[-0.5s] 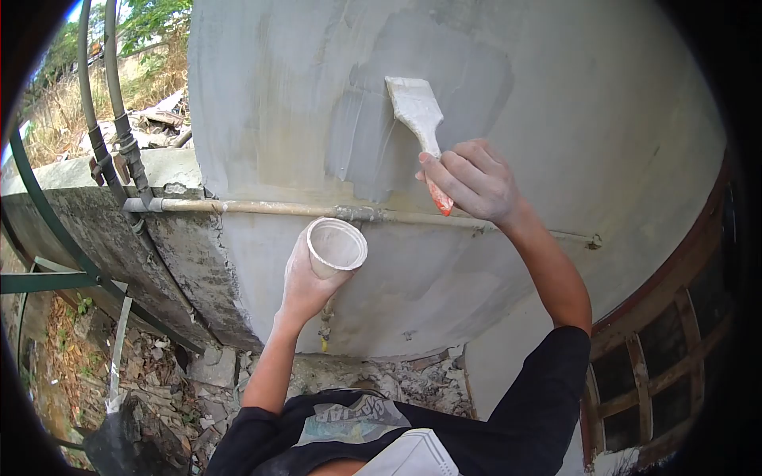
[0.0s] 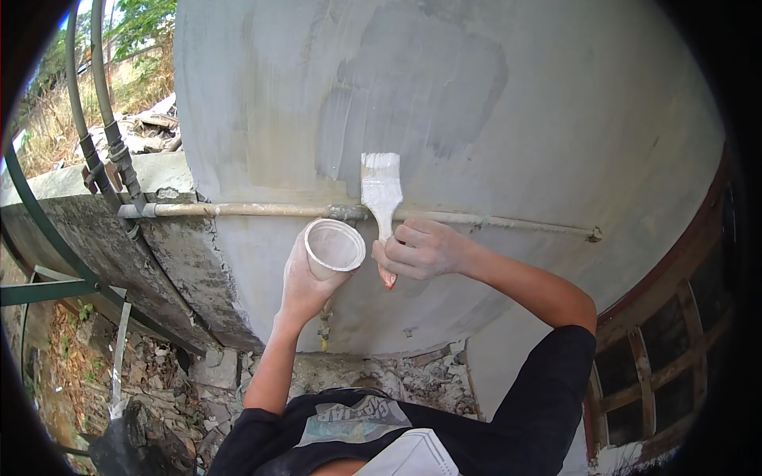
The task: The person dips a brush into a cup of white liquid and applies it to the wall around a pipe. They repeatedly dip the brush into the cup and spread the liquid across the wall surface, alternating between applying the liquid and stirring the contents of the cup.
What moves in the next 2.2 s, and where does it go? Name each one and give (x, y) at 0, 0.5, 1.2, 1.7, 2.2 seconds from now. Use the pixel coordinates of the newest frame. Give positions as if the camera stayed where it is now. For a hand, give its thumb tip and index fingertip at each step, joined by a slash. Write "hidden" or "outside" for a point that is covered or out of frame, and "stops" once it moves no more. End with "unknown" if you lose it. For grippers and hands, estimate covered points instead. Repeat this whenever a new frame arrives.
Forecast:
white paintbrush with orange handle tip: (382, 202) (362, 135) (423, 177) (456, 87) (422, 176)
white plastic cup: (333, 250) (317, 252) (307, 256) (314, 256) (314, 259)
left hand: (353, 266)/(325, 227) (339, 268)/(312, 231) (330, 272)/(300, 239) (337, 272)/(308, 239) (334, 275)/(307, 240)
right hand: (382, 253)/(380, 248) (346, 215)/(366, 203) (440, 187)/(441, 177) (477, 66)/(477, 67) (442, 166)/(439, 163)

